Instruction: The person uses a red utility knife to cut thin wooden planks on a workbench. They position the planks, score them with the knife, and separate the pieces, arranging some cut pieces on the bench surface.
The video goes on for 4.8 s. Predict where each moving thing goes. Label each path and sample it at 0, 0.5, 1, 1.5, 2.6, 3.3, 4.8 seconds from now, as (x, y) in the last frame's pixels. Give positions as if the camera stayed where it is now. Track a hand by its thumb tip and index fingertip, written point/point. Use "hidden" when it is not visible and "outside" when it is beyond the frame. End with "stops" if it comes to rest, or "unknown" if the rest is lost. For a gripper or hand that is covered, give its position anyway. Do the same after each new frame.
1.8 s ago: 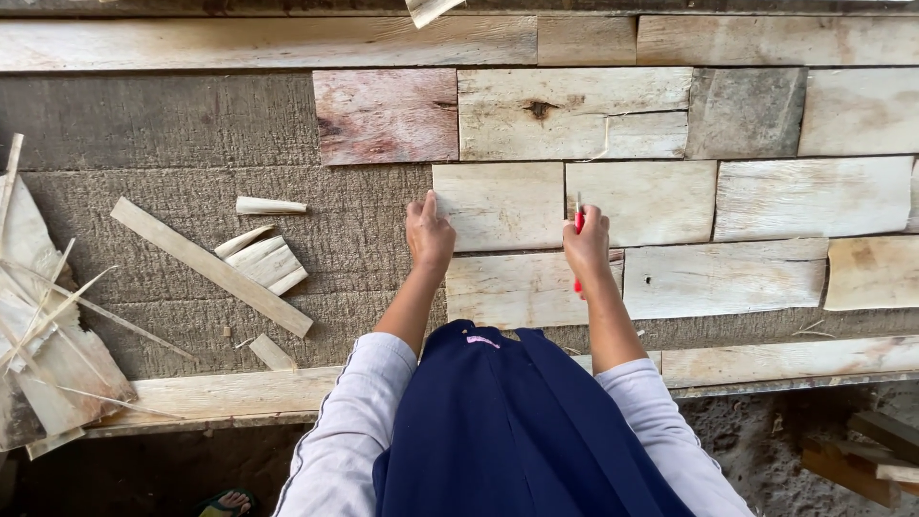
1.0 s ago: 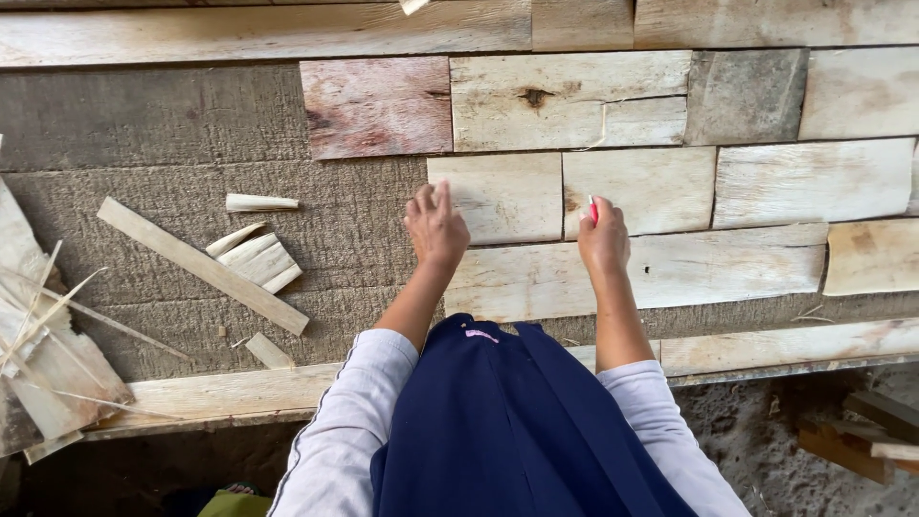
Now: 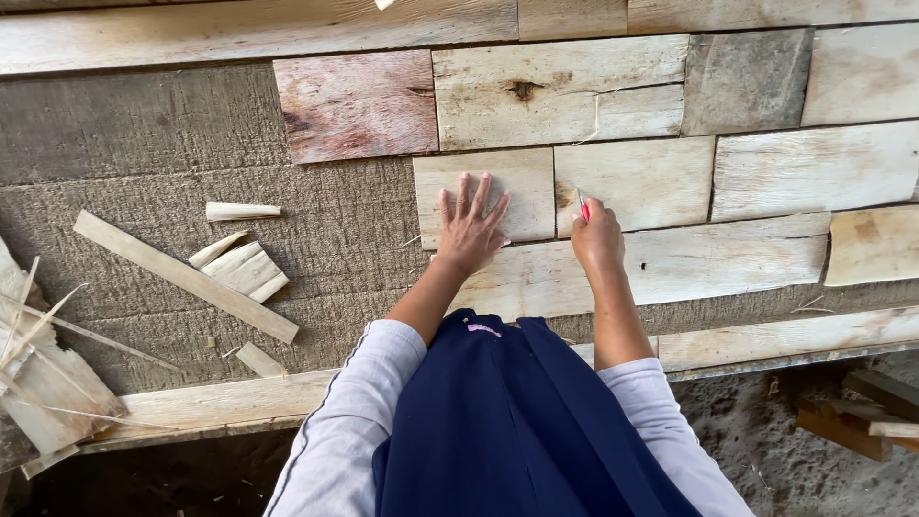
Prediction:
red utility knife: (584, 213) (573, 218) (568, 219) (569, 219) (527, 291) (527, 290) (551, 254)
left hand: (501, 239)/(508, 194) (450, 220)/(435, 185) (438, 226)/(420, 193) (439, 226)/(421, 193) (497, 327)/(497, 261) (488, 280)/(490, 246) (440, 250)/(421, 221)
right hand: (576, 217)/(585, 203) (565, 221)/(573, 207) (557, 225)/(564, 212) (558, 224)/(565, 212) (523, 306)/(527, 282) (525, 306)/(527, 280) (543, 266)/(553, 242)

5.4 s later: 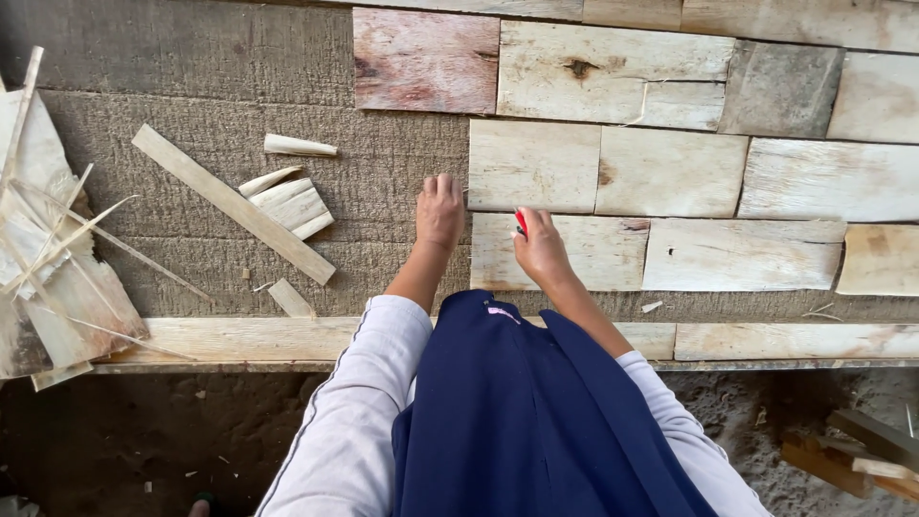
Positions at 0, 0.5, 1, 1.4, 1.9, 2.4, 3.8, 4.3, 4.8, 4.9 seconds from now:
red utility knife: (521, 223) (495, 246) (447, 239) (405, 230) (277, 218) (206, 190) (83, 205) (157, 196) (76, 208) (49, 195)
narrow wooden straightedge strip: (233, 204) (233, 204) (233, 204) (189, 216) (72, 240) outside stops
wide veneer sheet with knot and ragged edge: (46, 230) (46, 230) (46, 230) (46, 230) (46, 230) (46, 230) outside (36, 150) outside outside
small rolled veneer scrap: (300, 145) (300, 145) (300, 145) (300, 145) (300, 145) (185, 171) (43, 192) (43, 192) outside outside
small ridged veneer offcut: (293, 208) (293, 208) (293, 208) (293, 208) (258, 216) (197, 220) (1, 266) stops
small pale square veneer scrap: hidden hidden (20, 257) (20, 257) (20, 257) (20, 257) outside (49, 194) outside outside
left hand: (452, 199)/(455, 195) (434, 201)/(438, 195) (403, 242)/(403, 232) (315, 251)/(269, 230) (218, 214)/(176, 205) (124, 202)/(108, 186) outside outside outside outside
right hand: (514, 235)/(519, 210) (484, 257)/(494, 230) (429, 249)/(445, 227) (409, 247)/(405, 214) (265, 224)/(271, 198) (211, 195)/(195, 170) (55, 215)/(68, 202) (152, 211)/(151, 186) (55, 214)/(60, 189) (25, 205)/(31, 183)

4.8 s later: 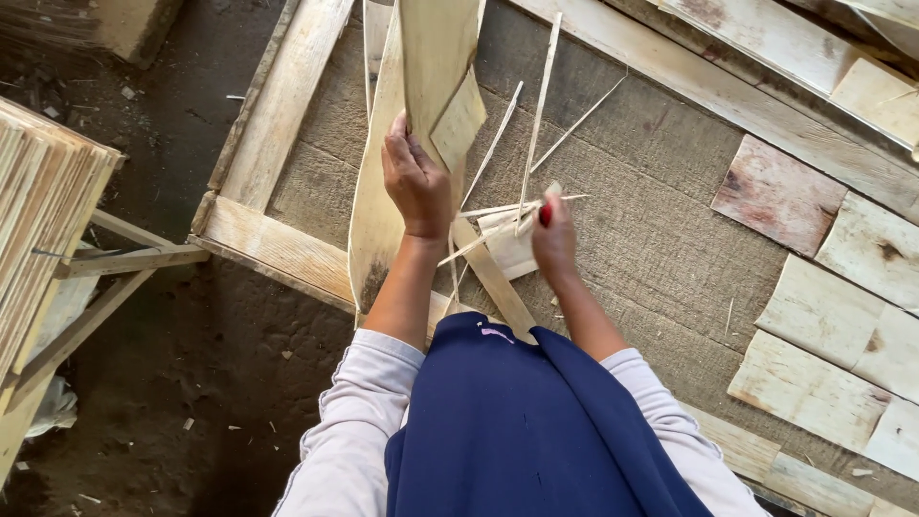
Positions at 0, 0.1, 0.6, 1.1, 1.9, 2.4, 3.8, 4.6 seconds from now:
red utility knife: (546, 214) (554, 201) (566, 209) (553, 221) (496, 230) (575, 232) (598, 217) (478, 195)
long veneer plank with dark stained end: (376, 158) (376, 158) (376, 158) (376, 158) (376, 158) (376, 158) (401, 138) (295, 91)
wide veneer sheet with knot and ragged edge: (438, 86) (457, 94) (460, 122) (523, 152) (435, 133) (551, 163) (592, 163) (484, 96)
small rolled veneer scrap: (550, 197) (511, 209) (511, 209) (511, 209) (511, 209) (511, 209) (511, 209) hidden
small pale square veneer scrap: (459, 122) (474, 132) (489, 199) (489, 199) (489, 199) (466, 191) (462, 201) hidden
left hand: (409, 141)/(405, 114) (407, 139)/(407, 112) (409, 151)/(410, 127) (464, 193)/(458, 174) (390, 197)/(385, 177) (470, 219)/(481, 209) (368, 204)/(359, 205) (353, 173)/(352, 170)
right hand: (531, 212)/(534, 192) (529, 200)/(539, 185) (541, 196)/(548, 189) (531, 229)/(540, 211) (482, 240)/(485, 204) (551, 226)/(561, 213) (579, 234)/(589, 221) (443, 200)/(463, 173)

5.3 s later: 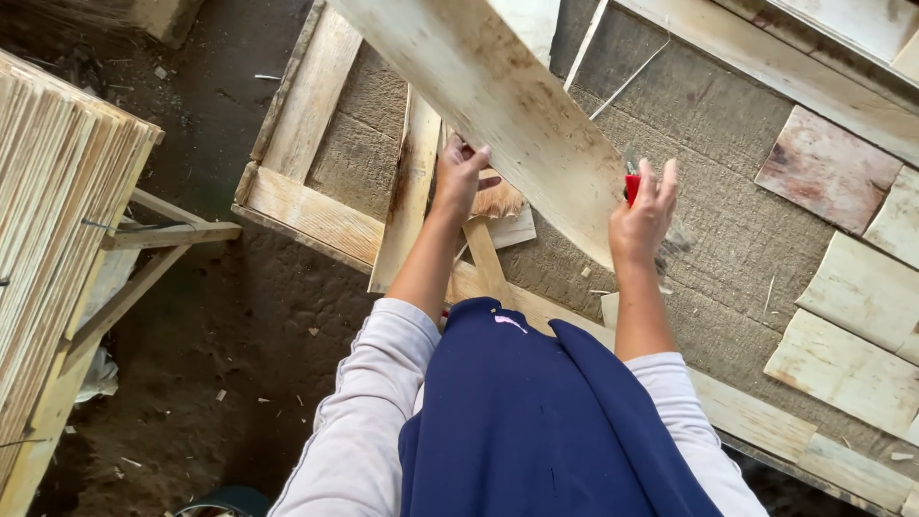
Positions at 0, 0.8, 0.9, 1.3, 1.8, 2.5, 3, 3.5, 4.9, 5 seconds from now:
red utility knife: (632, 187) (505, 249) (527, 249) (634, 272) (717, 283) (655, 257) (657, 256) (692, 239) (741, 252) (743, 253)
narrow wooden straightedge strip: (487, 261) (518, 291) (545, 271) (615, 279) (686, 280) (680, 232) (676, 217) stops
long veneer plank with dark stained end: (481, 89) (421, 99) (425, 96) (473, 133) (518, 175) (673, 263) (758, 207) (782, 113) (811, 117) (820, 118)
left hand: (487, 150)/(473, 134) (497, 180)/(483, 169) (499, 180)/(486, 167) (507, 190)/(492, 182) (509, 201)/(491, 197) (544, 237)/(532, 239) (640, 224)/(659, 197) (657, 239)/(657, 196) (660, 250)/(670, 200) (659, 249)/(668, 200)
right hand: (629, 201)/(642, 161) (506, 273)/(515, 240) (529, 272)/(535, 242) (642, 302)/(630, 276) (710, 312)/(711, 286) (647, 265)/(677, 237) (643, 261)/(674, 231) (684, 249)/(698, 232) (721, 246)/(727, 237) (722, 246)/(728, 236)

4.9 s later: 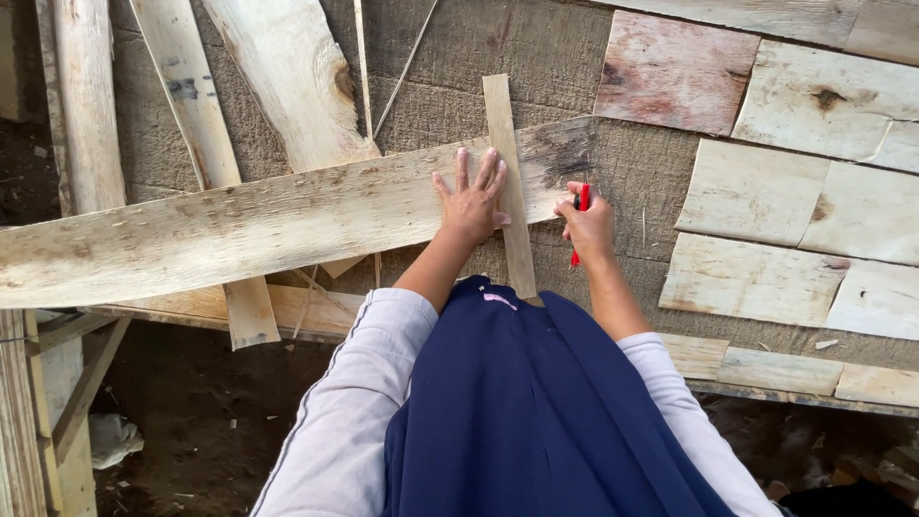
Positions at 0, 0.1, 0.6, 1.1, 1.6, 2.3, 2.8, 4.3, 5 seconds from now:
red utility knife: (583, 204) (585, 205) (586, 209) (585, 203) (558, 202) (541, 204) (562, 173) (526, 182) (529, 215)
right hand: (559, 205)/(570, 190) (560, 205)/(568, 189) (560, 207)/(568, 194) (553, 195)/(572, 188) (537, 215)/(553, 198) (537, 223)/(549, 201) (547, 172)/(555, 174) (517, 197)/(535, 181) (525, 235)/(539, 224)

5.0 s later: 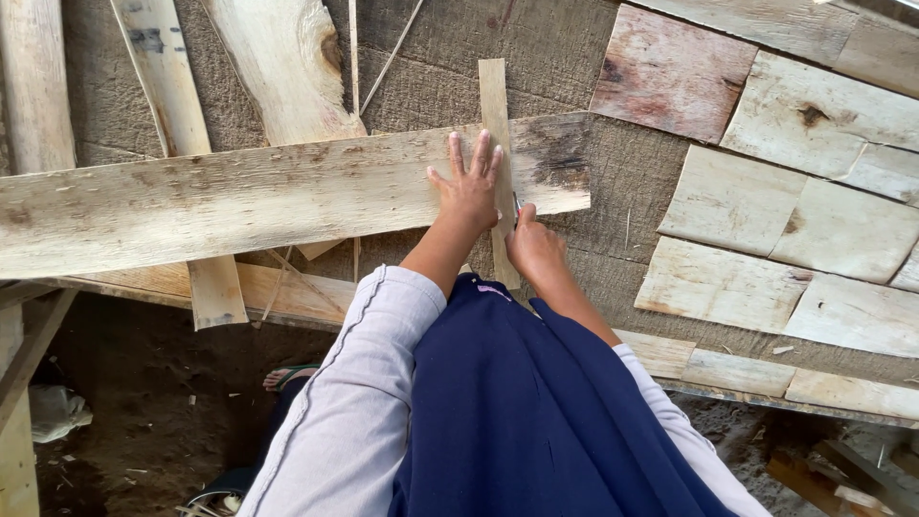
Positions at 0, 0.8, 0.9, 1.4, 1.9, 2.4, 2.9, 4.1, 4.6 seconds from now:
red utility knife: (517, 213) (527, 164) (520, 151) (514, 150) (516, 207) (521, 243) (518, 145) (521, 237) (537, 205)
right hand: (512, 233)/(526, 222) (512, 183)/(530, 173) (507, 167)/(524, 156) (500, 169)/(517, 159) (511, 227)/(527, 215) (516, 262)/(532, 258) (503, 159)/(522, 150) (515, 256)/(534, 240) (521, 214)/(541, 208)

